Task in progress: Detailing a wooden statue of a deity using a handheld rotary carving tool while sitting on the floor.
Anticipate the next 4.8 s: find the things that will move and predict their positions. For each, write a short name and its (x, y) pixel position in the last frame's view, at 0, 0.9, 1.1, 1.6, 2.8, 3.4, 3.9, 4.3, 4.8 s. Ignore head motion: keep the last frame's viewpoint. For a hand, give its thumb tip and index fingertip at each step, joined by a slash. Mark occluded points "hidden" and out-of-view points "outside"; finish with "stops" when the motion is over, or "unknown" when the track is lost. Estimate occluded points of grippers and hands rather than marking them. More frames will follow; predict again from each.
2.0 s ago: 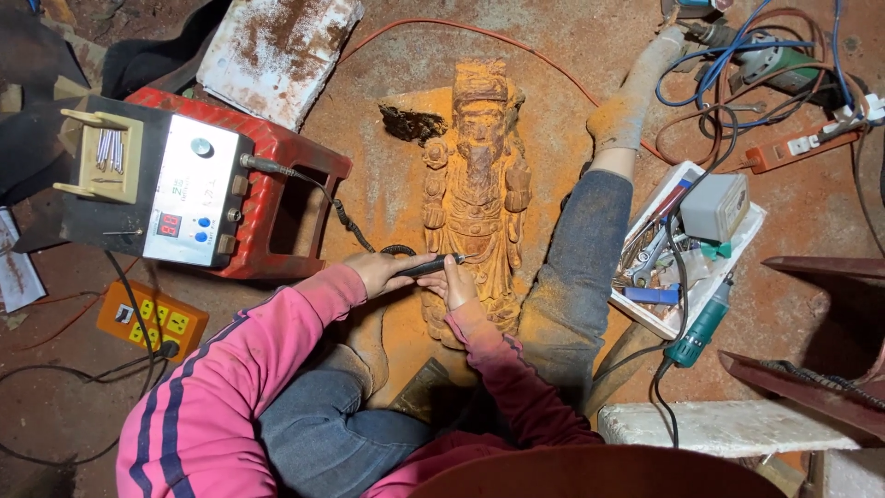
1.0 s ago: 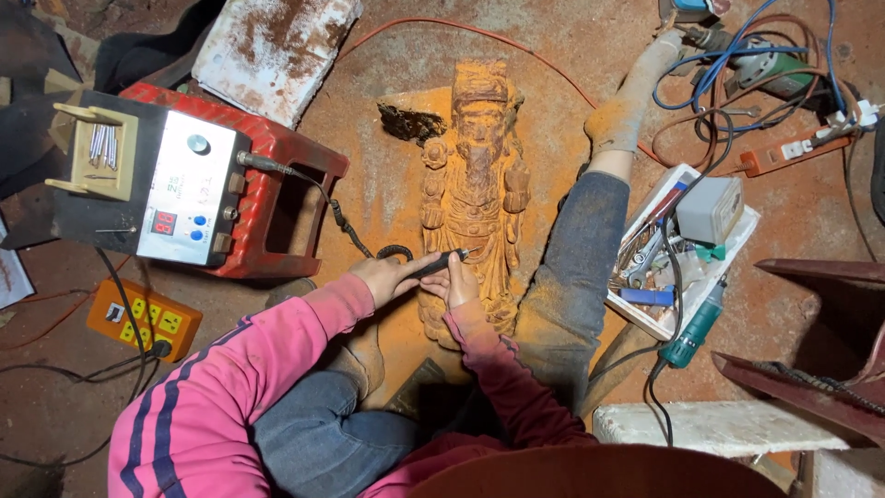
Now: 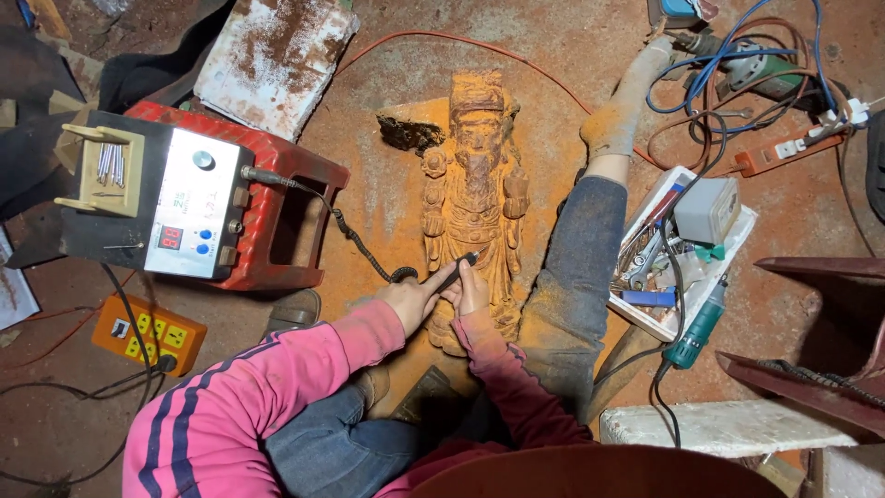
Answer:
black corded rotary carving handpiece: (449, 278) (442, 279) (438, 278) (438, 276) (438, 299) (454, 273) (515, 281) (476, 333) (440, 308)
left hand: (435, 295)/(452, 264) (427, 299)/(439, 267) (422, 300)/(434, 267) (420, 295)/(436, 262) (443, 329)/(437, 322) (463, 302)/(452, 302) (523, 299)/(506, 303) (479, 356)/(467, 359) (443, 321)/(451, 307)
right hand: (466, 263)/(456, 268) (458, 261)/(449, 267) (451, 259)/(441, 266) (455, 259)/(444, 268) (504, 419)/(499, 403) (684, 471)/(690, 442) outside (515, 321)/(493, 309) (450, 279)/(444, 293)

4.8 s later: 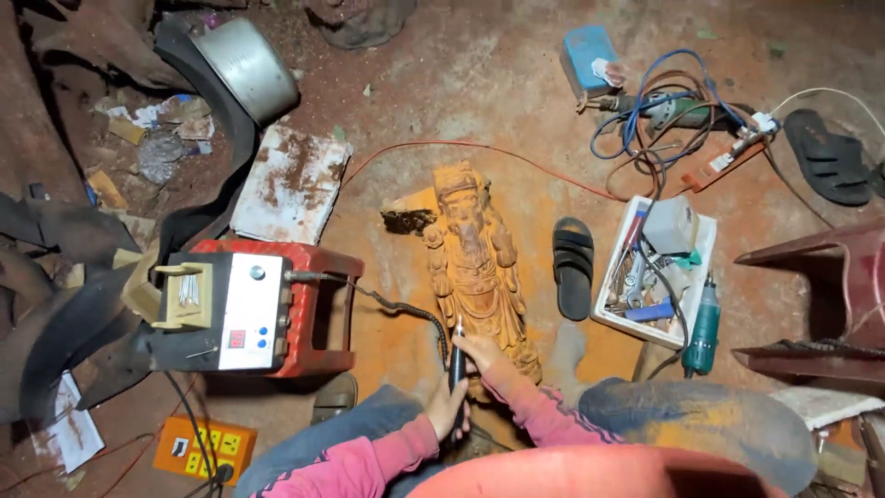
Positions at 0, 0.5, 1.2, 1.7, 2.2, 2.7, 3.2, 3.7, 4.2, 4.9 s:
black corded rotary carving handpiece: (456, 369) (426, 378) (478, 381) (489, 369) (490, 364) (489, 366) (492, 365) (498, 357) (497, 360) (493, 373)
left hand: (462, 380)/(467, 369) (434, 391)/(437, 388) (481, 396)/(482, 394) (492, 378)/(494, 384) (493, 374)/(498, 384) (491, 377)/(497, 387) (493, 378)/(500, 387) (499, 369)/(511, 375) (499, 370)/(511, 377) (493, 383)/(502, 391)
right hand: (458, 341)/(456, 355) (418, 347)/(420, 364) (471, 351)/(465, 370) (487, 337)/(485, 360) (487, 336)/(488, 360) (486, 338)/(489, 362) (490, 336)/(494, 362) (495, 330)/(494, 356) (490, 332)/(490, 356) (487, 342)/(489, 365)

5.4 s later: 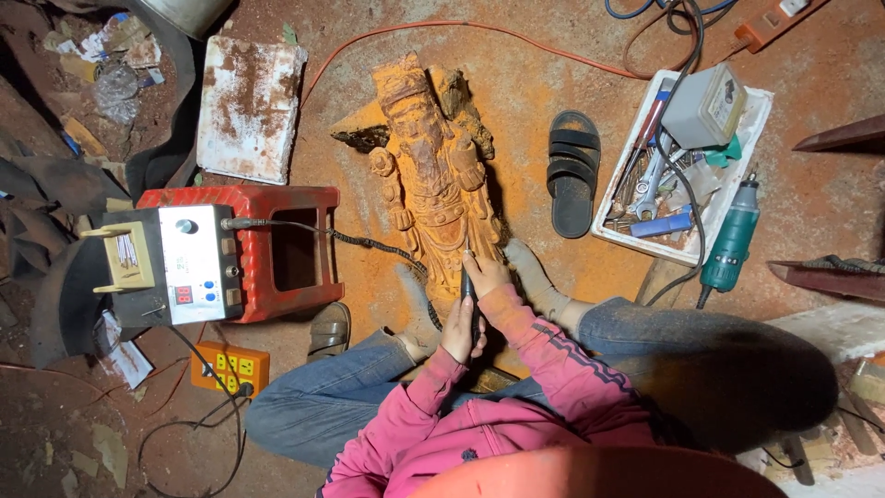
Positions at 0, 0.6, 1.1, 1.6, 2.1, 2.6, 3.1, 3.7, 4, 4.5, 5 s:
black corded rotary carving handpiece: (466, 288) (464, 281) (431, 320) (437, 318) (451, 303) (469, 280) (470, 271) (475, 272) (472, 287) (449, 307) (448, 287)
left hand: (463, 298)/(474, 305) (461, 297)/(471, 302) (430, 339)/(442, 341) (435, 343)/(445, 340) (446, 323)/(452, 324) (465, 298)/(464, 272) (468, 286)/(471, 261) (471, 291)/(472, 264) (466, 309)/(466, 277) (454, 324)/(431, 294) (460, 301)/(433, 275)
right hand: (464, 256)/(471, 279) (464, 251)/(468, 272) (456, 338)/(468, 329) (453, 302)/(458, 297) (505, 249)/(501, 256) (483, 250)/(478, 260) (484, 243)/(476, 255) (487, 245)/(478, 258) (484, 253)/(481, 266) (424, 272)/(439, 285) (425, 254)/(442, 263)

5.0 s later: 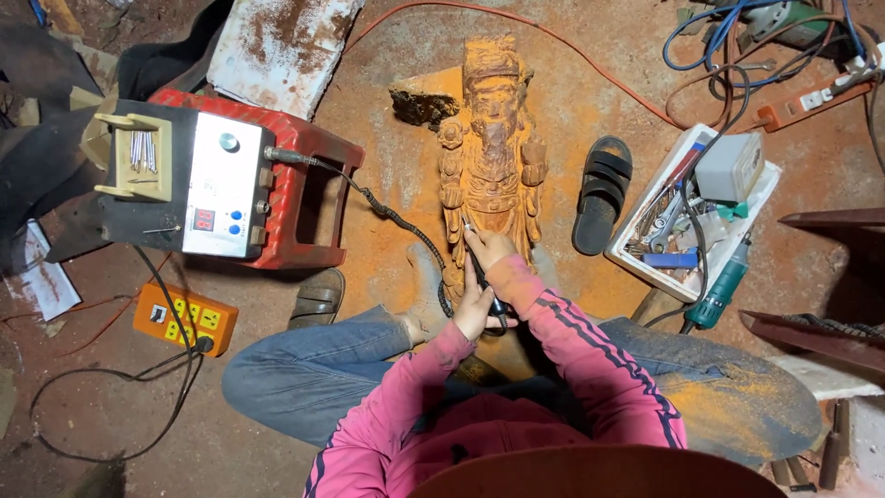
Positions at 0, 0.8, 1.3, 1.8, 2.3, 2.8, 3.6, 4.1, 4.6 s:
black corded rotary carving handpiece: (478, 271) (476, 272) (477, 270) (478, 269) (479, 279) (478, 281) (459, 266) (462, 266) (467, 269)
left hand: (492, 287)/(465, 256) (490, 282)/(461, 257) (491, 281)/(461, 258) (496, 279)/(464, 255) (495, 290)/(465, 266) (485, 299)/(464, 267) (456, 275)/(442, 250) (465, 275)/(447, 252) (469, 279)/(450, 253)

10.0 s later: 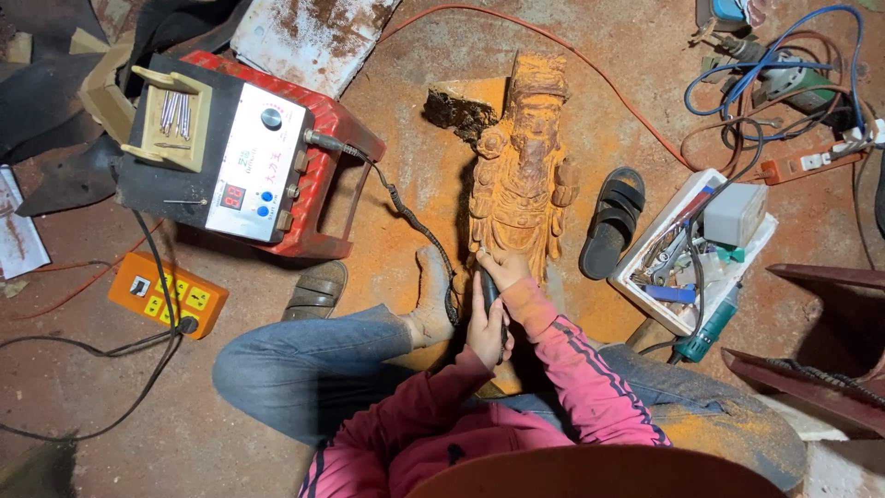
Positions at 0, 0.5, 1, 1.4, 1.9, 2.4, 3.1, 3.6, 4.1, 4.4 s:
black corded rotary carving handpiece: (489, 290) (468, 314) (455, 293) (449, 292) (447, 291) (448, 291) (449, 290) (455, 294) stops
left hand: (494, 302)/(472, 274) (470, 331)/(461, 301) (458, 306)/(452, 276) (450, 306)/(446, 276) (450, 303)/(444, 272) (452, 303)/(444, 272) (458, 301)/(448, 269) (464, 306)/(455, 273) stops
right hand: (479, 251)/(486, 271) (467, 284)/(470, 305) (461, 260)/(462, 278) (457, 262)/(460, 283) (453, 262)/(458, 283) (451, 263)/(457, 283) (453, 262)/(458, 284) (460, 262)/(464, 284) (466, 254)/(467, 272) (464, 255)/(465, 272)

